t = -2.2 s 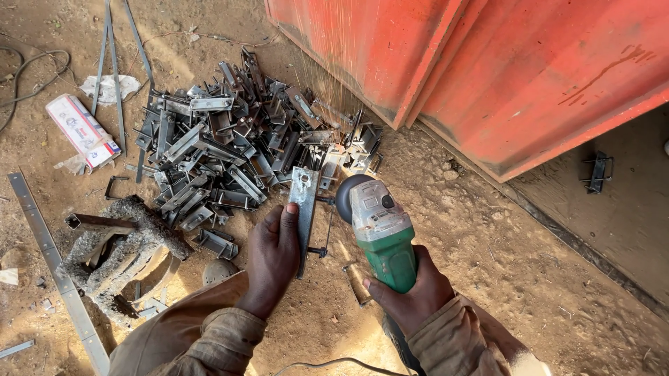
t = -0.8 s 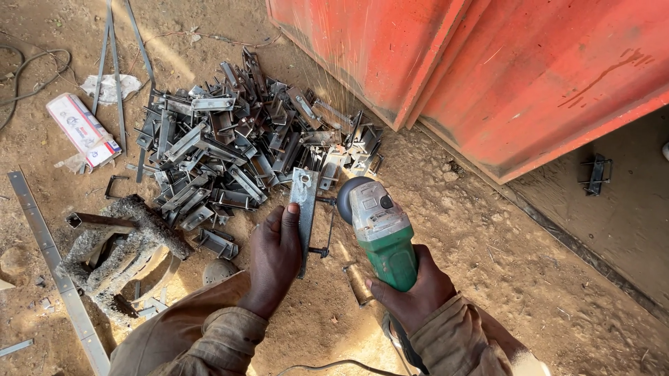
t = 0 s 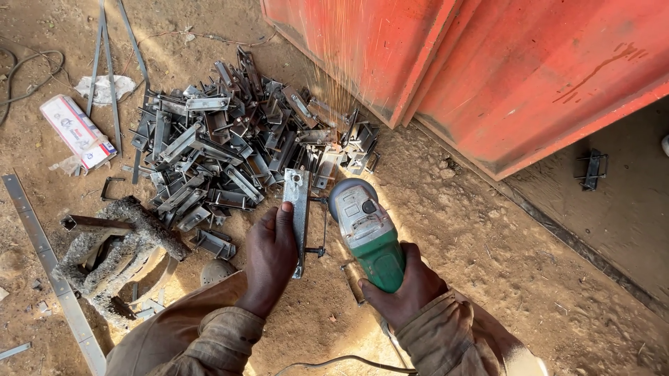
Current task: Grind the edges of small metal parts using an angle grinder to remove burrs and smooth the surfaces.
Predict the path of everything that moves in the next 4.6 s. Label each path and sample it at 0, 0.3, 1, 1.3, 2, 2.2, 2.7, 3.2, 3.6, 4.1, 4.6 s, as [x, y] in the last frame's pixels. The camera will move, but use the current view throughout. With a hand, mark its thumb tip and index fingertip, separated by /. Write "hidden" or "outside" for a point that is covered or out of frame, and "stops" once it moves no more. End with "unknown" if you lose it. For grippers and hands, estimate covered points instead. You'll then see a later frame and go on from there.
green angle grinder: [374, 244] [375, 243] [376, 255] [377, 256] [382, 254] [379, 259] stops
left hand: [286, 205]/[285, 240] [288, 206]/[287, 239] [275, 202]/[295, 230] [275, 202]/[288, 234] [283, 206]/[286, 234] [282, 205]/[281, 234] [281, 206]/[298, 225] [276, 202]/[295, 223] [271, 199]/[287, 225] [271, 198]/[287, 224] [280, 204]/[282, 235]
right hand: [361, 282]/[396, 251] [363, 279]/[395, 253] [362, 273]/[369, 261] [363, 274]/[367, 271] [376, 268]/[369, 274] [372, 272]/[364, 280] [375, 277]/[358, 282] [375, 283]/[358, 285] [371, 279]/[357, 281] [373, 280]/[362, 287] [376, 284]/[361, 290]

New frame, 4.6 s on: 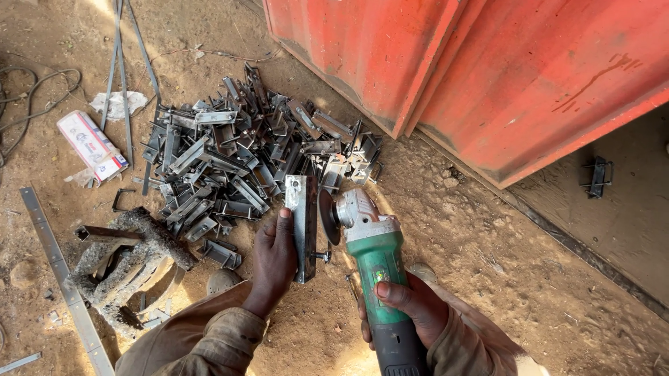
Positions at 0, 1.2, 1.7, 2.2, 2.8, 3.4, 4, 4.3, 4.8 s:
metal angle bracket with welded handle: [303, 228] [292, 220] [288, 220] [302, 232] [302, 229] [293, 224] [290, 220] [288, 217] [293, 222]
left hand: [283, 211]/[286, 242] [271, 204]/[291, 226] [271, 206]/[275, 234] [288, 215]/[308, 227] [285, 212]/[306, 230] [274, 208]/[298, 217] [269, 203]/[283, 229] [269, 202]/[274, 233] [275, 202]/[294, 228]

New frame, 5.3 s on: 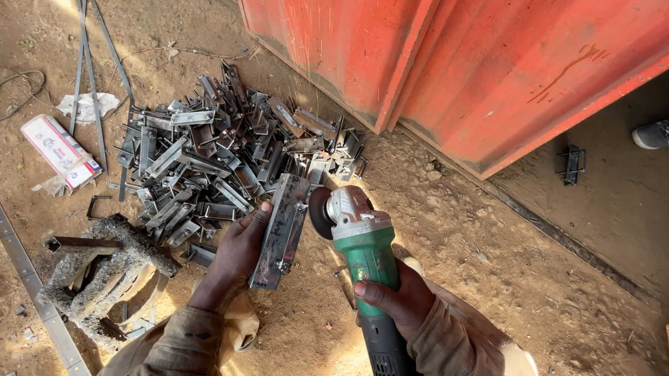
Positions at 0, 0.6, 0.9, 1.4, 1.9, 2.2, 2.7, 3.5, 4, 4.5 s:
green angle grinder: [370, 262] [366, 268] [363, 268] [362, 276] [356, 283] [360, 279] [365, 277] [379, 255] [372, 253] [370, 253]
metal angle bracket with welded handle: [280, 231] [278, 227] [277, 227] [276, 223] [272, 222] [276, 224] [288, 231] [268, 219] [285, 217] [289, 217]
left hand: [268, 204]/[285, 234] [265, 202]/[286, 226] [266, 202]/[280, 228] [259, 206]/[280, 224] [255, 202]/[272, 230] [261, 203]/[276, 230] [272, 211]/[283, 238] [258, 211]/[251, 245] [277, 216]/[258, 245] [279, 219]/[259, 246]
right hand: [357, 286]/[361, 276] [351, 294]/[352, 280] [351, 295]/[352, 279] [350, 305]/[354, 295] [348, 316]/[351, 300] [351, 312]/[353, 296] [355, 309]/[356, 293] [361, 293]/[373, 265] [356, 293]/[381, 268] [353, 290]/[381, 264]

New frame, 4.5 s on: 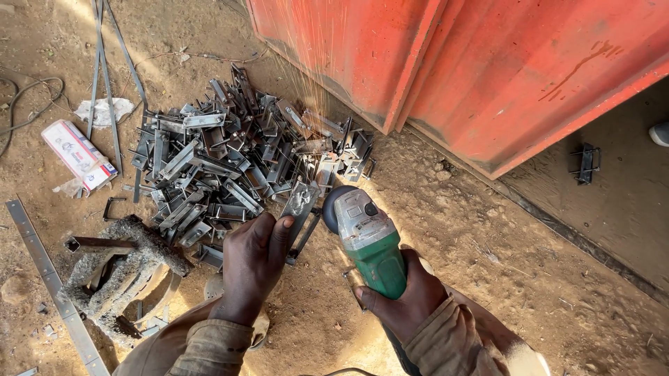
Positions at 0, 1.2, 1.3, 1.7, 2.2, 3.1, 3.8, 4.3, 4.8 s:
green angle grinder: [376, 253] [375, 252] [375, 252] [375, 251] [375, 252] [363, 260] [364, 268] stops
metal angle bracket with welded handle: [296, 217] [294, 221] [296, 221] [295, 219] [296, 220] [277, 224] [278, 225] stops
left hand: [286, 220]/[267, 246] [284, 224]/[275, 250] [285, 225]/[276, 249] [284, 223]/[277, 246] [287, 222]/[271, 248] [267, 208]/[263, 242] [260, 206]/[280, 234] [264, 205]/[285, 227] [267, 208]/[290, 223]
right hand: [360, 290]/[388, 264] [358, 290]/[388, 269] [358, 289]/[388, 269] [360, 291]/[383, 264] [359, 290]/[386, 261] [352, 297]/[374, 277] [353, 291]/[355, 283] [358, 292]/[355, 287] [358, 299]/[357, 290]

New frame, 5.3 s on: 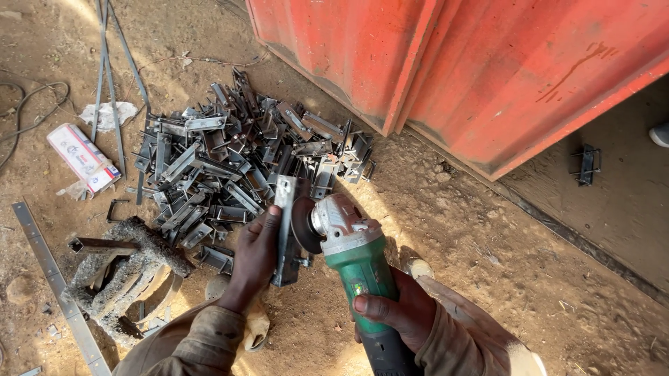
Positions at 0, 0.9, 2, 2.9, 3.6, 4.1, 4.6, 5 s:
green angle grinder: [364, 272] [376, 262] [382, 261] [376, 265] [414, 253] [374, 268] stops
left hand: [275, 213]/[294, 231] [279, 209]/[303, 221] [285, 211]/[305, 232] [278, 208]/[300, 218] [264, 210]/[286, 225] [264, 209]/[283, 233] [265, 213]/[279, 241] [268, 211]/[280, 241]
right hand: [355, 301]/[356, 290] [364, 285]/[368, 277] [368, 282]/[372, 271] [362, 291]/[366, 277] [398, 270]/[398, 265] [362, 292]/[366, 283] [362, 291]/[364, 286] [365, 292]/[368, 288]

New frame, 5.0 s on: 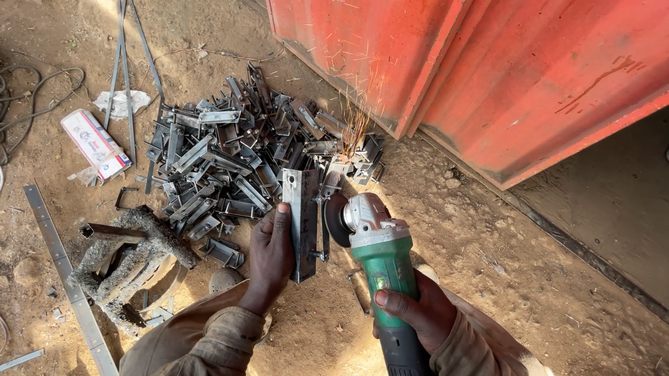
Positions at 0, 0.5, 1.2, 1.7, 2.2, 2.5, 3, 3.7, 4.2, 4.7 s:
green angle grinder: [389, 272] [414, 261] [410, 260] [412, 256] [402, 251] [395, 252] [391, 249] [390, 250] stops
left hand: [282, 207]/[292, 238] [287, 212]/[301, 234] [294, 209]/[311, 231] [295, 217]/[307, 220] [296, 215]/[306, 225] [304, 219]/[289, 243] [308, 227]/[307, 244] [308, 227]/[295, 253] [302, 222]/[290, 247] [301, 222]/[292, 248]
right hand: [376, 294]/[378, 290] [399, 279]/[397, 279] [394, 278]/[399, 274] [395, 278]/[397, 268] [379, 281]/[404, 267] [372, 283]/[400, 266] [371, 284]/[397, 265] [367, 282]/[395, 268] [366, 287]/[394, 268] [367, 289]/[395, 270]

